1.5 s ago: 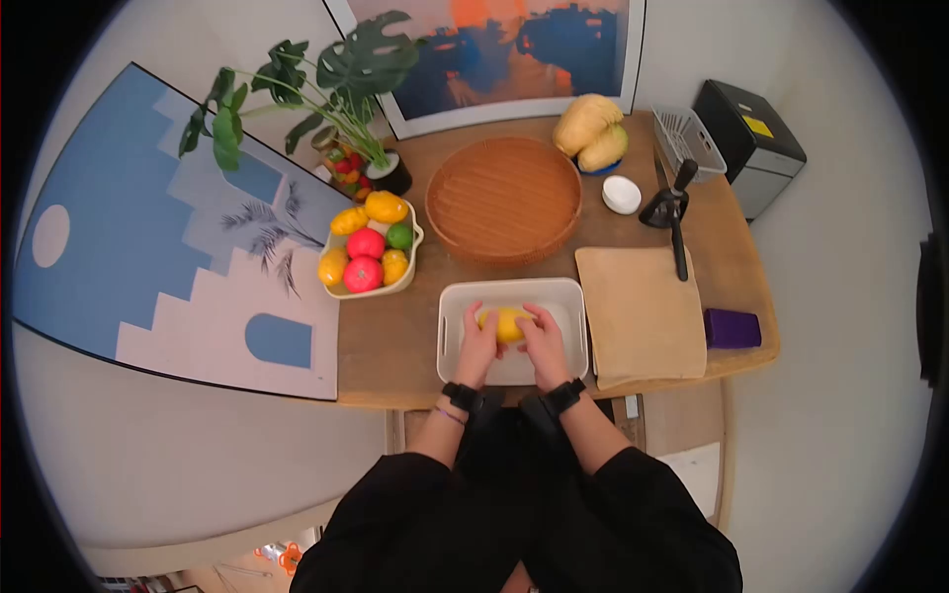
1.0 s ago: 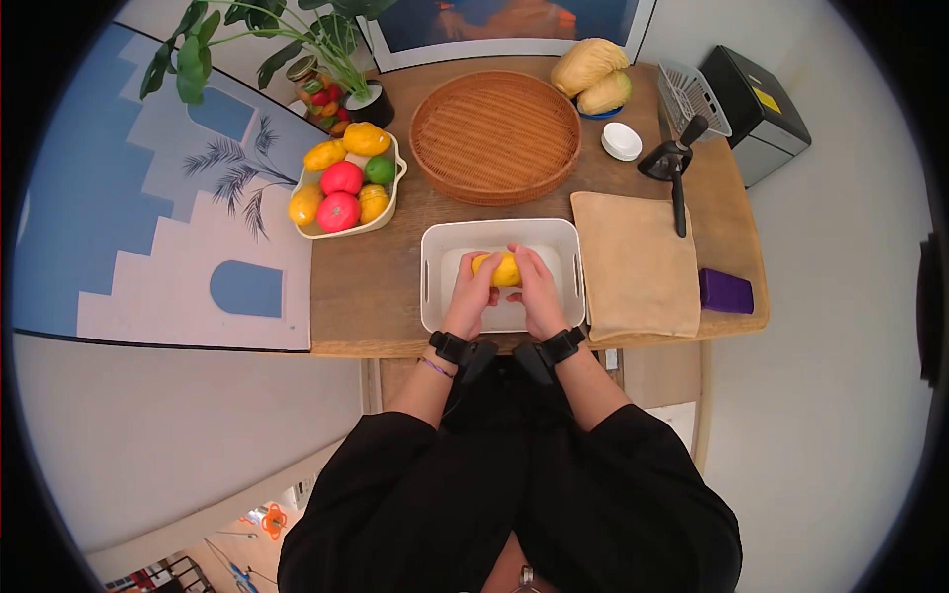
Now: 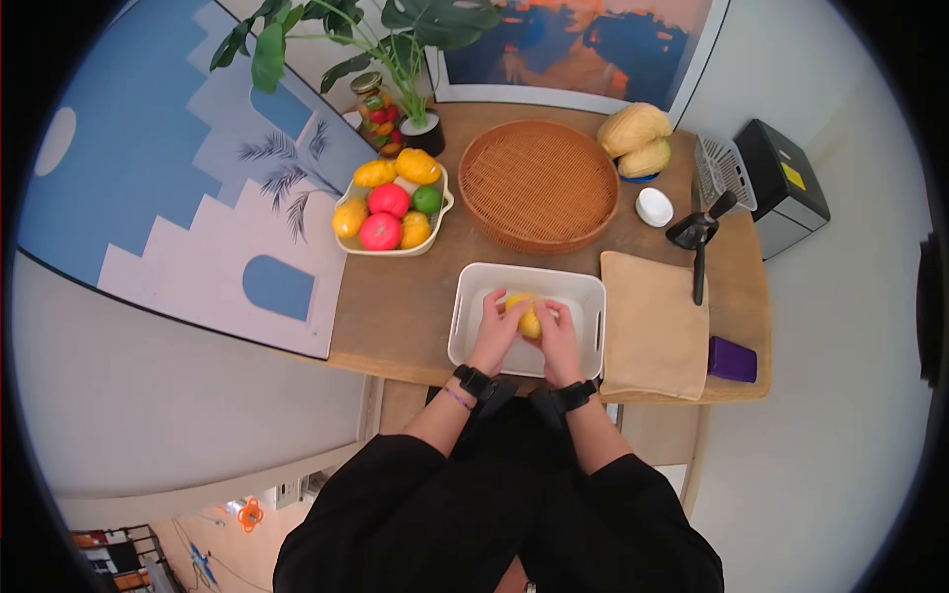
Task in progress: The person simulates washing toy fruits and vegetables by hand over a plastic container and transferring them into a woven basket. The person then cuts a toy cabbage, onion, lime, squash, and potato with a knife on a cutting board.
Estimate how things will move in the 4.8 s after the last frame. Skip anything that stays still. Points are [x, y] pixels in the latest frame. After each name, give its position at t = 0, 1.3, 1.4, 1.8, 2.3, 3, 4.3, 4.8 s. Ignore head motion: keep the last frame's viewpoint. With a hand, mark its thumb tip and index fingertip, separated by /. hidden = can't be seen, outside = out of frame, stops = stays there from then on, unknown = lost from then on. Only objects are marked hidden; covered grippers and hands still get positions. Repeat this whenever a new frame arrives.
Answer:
small yellow toy potato: [523, 316] [520, 315] [523, 311] [521, 317] [530, 314] [516, 310] [566, 157] [566, 157]
left hand: [514, 293]/[515, 291] [507, 297]/[509, 290] [503, 294]/[510, 284] [513, 296]/[522, 293] [515, 294]/[528, 295] [499, 293]/[506, 290] [499, 298]/[499, 295] [419, 252]/[413, 244]
right hand: [539, 304]/[537, 297] [517, 326]/[527, 295] [516, 323]/[530, 291] [531, 306]/[523, 307] [538, 304]/[531, 299] [537, 308]/[540, 299] [530, 282]/[531, 266] [513, 351]/[514, 343]

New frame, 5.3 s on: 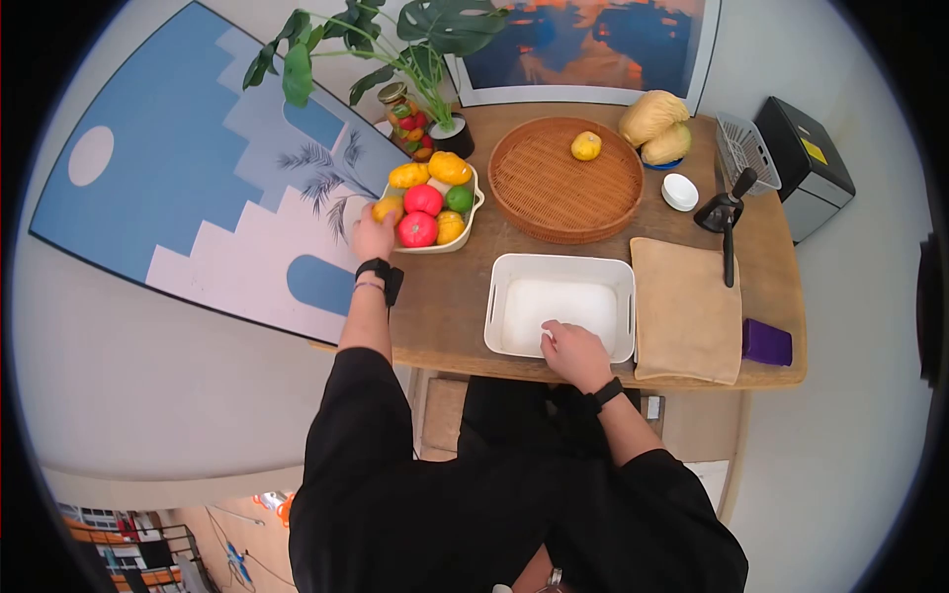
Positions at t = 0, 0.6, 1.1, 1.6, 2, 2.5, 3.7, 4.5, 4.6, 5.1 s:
yellow-green toy papaya: [387, 211] [566, 291] [568, 295] [558, 309] [552, 304] [565, 291] [548, 308] stops
left hand: [393, 213]/[370, 202] [538, 287]/[545, 275] [541, 287]/[548, 283] [553, 288]/[551, 287] [544, 295]/[545, 280] [543, 286]/[540, 283] [554, 293]/[536, 280] [536, 293]/[523, 278] [541, 298]/[531, 281] [526, 284]/[538, 288]
right hand: [548, 337]/[550, 331] [593, 288]/[594, 275] [571, 288]/[587, 275] [582, 289]/[578, 286] [567, 286]/[563, 289] [572, 289]/[580, 279] [558, 301]/[566, 292] [553, 304]/[564, 299] [565, 296]/[571, 293] [565, 303]/[567, 283]

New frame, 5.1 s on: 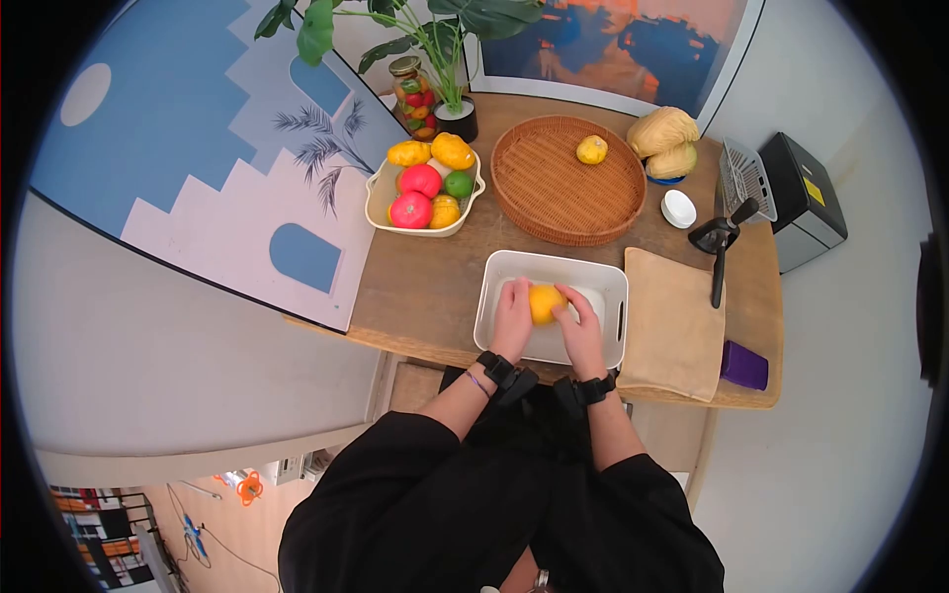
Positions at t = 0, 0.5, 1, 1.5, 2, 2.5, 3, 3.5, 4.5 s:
yellow-green toy papaya: [546, 304] [543, 303] [553, 311] [547, 312] [545, 301] [547, 301] [551, 300] [552, 311] [581, 172]
left hand: [521, 280]/[531, 286] [517, 283]/[521, 279] [534, 300]/[547, 287] [529, 287]/[536, 287] [517, 280]/[521, 279] [531, 278]/[534, 271] [544, 285]/[544, 281] [509, 278]/[527, 283] [532, 295]/[519, 277]
right hand: [559, 305]/[563, 284] [567, 295]/[559, 291] [573, 291]/[568, 280] [558, 297]/[559, 290] [554, 299]/[565, 292] [565, 290]/[560, 279] [561, 297]/[569, 289] [568, 296]/[572, 285] [545, 280]/[541, 270]

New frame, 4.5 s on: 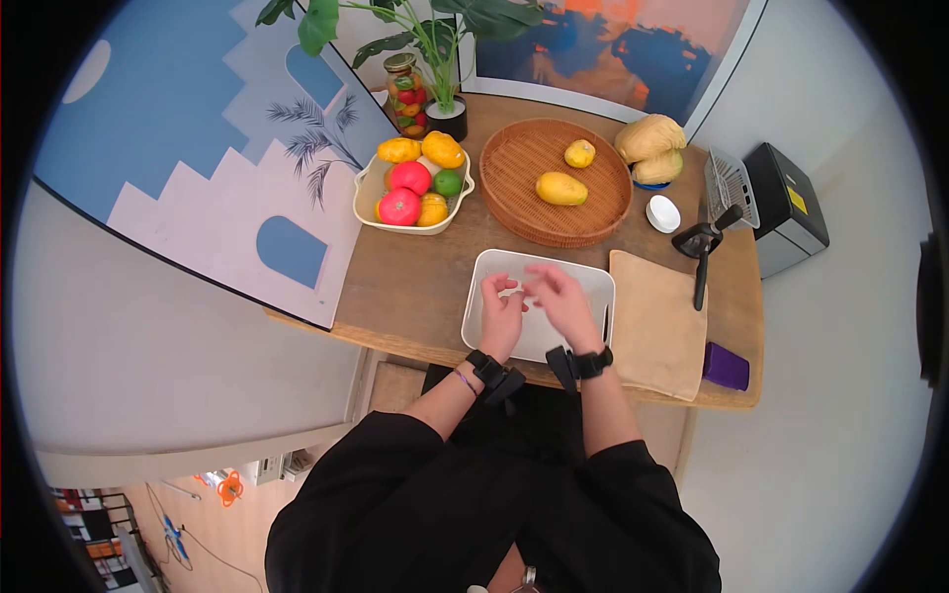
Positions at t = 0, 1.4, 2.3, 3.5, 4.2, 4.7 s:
red toy tomato: [399, 208] [533, 282] [530, 302] [552, 300] stops
left hand: [520, 294]/[507, 276] [549, 305]/[514, 258] [503, 279]/[519, 277] [537, 294]/[534, 283] [530, 287]/[529, 275] [548, 298]/[539, 281]
right hand: [535, 279]/[530, 269] [569, 296]/[572, 280] [534, 297]/[536, 294] [557, 290]/[561, 285] [559, 286]/[554, 291] [554, 290]/[549, 287]

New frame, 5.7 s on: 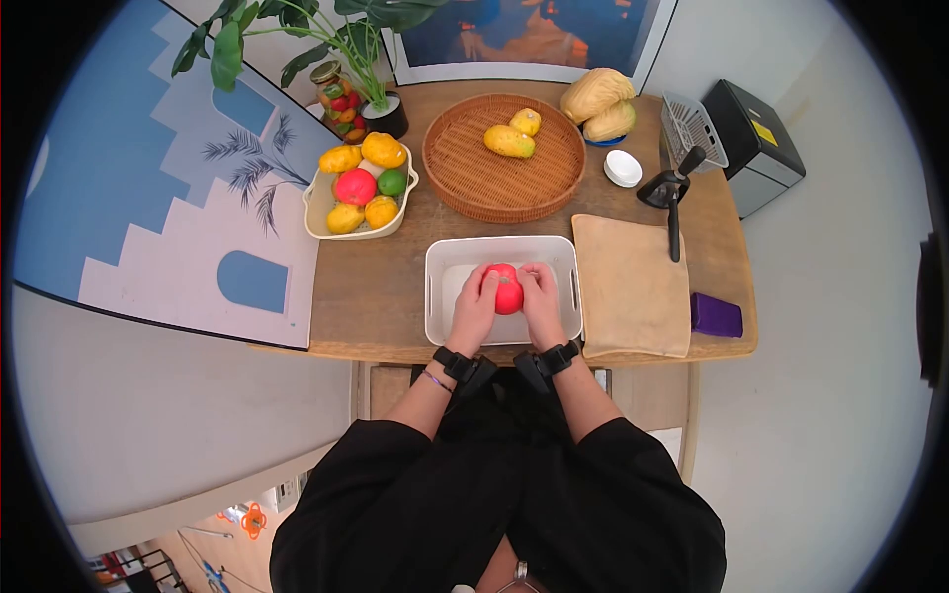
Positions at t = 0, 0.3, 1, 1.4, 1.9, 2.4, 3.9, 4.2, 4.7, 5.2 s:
red toy tomato: [504, 289] [500, 289] [483, 277] [489, 284] [487, 198] [446, 131] stops
red toy tomato: [354, 187] [354, 187] [354, 187] [354, 187] [354, 187] [354, 187] [404, 208] [456, 245] [502, 296] [500, 301]
left hand: [492, 274]/[492, 265] [482, 275]/[485, 263] [482, 268]/[459, 260] [474, 279]/[474, 258] [478, 280]/[474, 267] [486, 289]/[479, 273] [413, 222]/[381, 188] [465, 267]/[439, 219] [509, 310]/[488, 265] [490, 282]/[480, 269]
right hand: [519, 270]/[518, 267] [507, 271]/[506, 267] [506, 271]/[503, 267] [493, 281]/[498, 270] [488, 193]/[502, 189] [476, 260]/[471, 248] outside unknown

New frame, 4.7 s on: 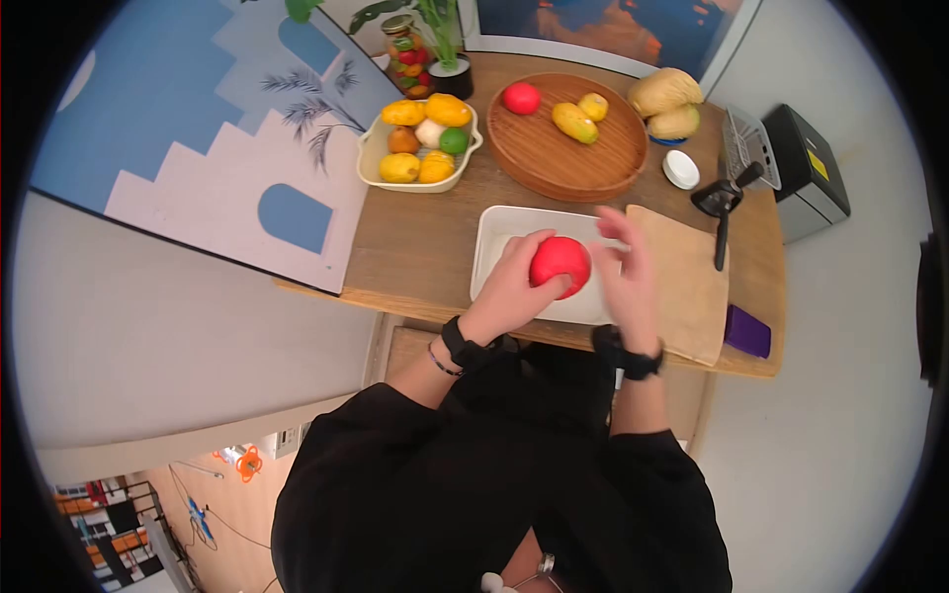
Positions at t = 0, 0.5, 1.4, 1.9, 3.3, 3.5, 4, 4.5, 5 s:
left hand: [566, 281]/[549, 234] [545, 252]/[535, 238] [567, 260]/[551, 232] [530, 242]/[538, 242] [534, 246]/[540, 243] [555, 254]/[546, 244] [531, 241]/[537, 233] [553, 252]/[539, 232] [556, 255]/[550, 233]
right hand: [593, 240]/[600, 209] [568, 248]/[558, 240] [572, 239]/[563, 239] [561, 246]/[560, 237] [563, 247]/[557, 242] [577, 243]/[568, 238] [567, 248]/[563, 236] [574, 244]/[567, 240] [579, 243]/[570, 242]

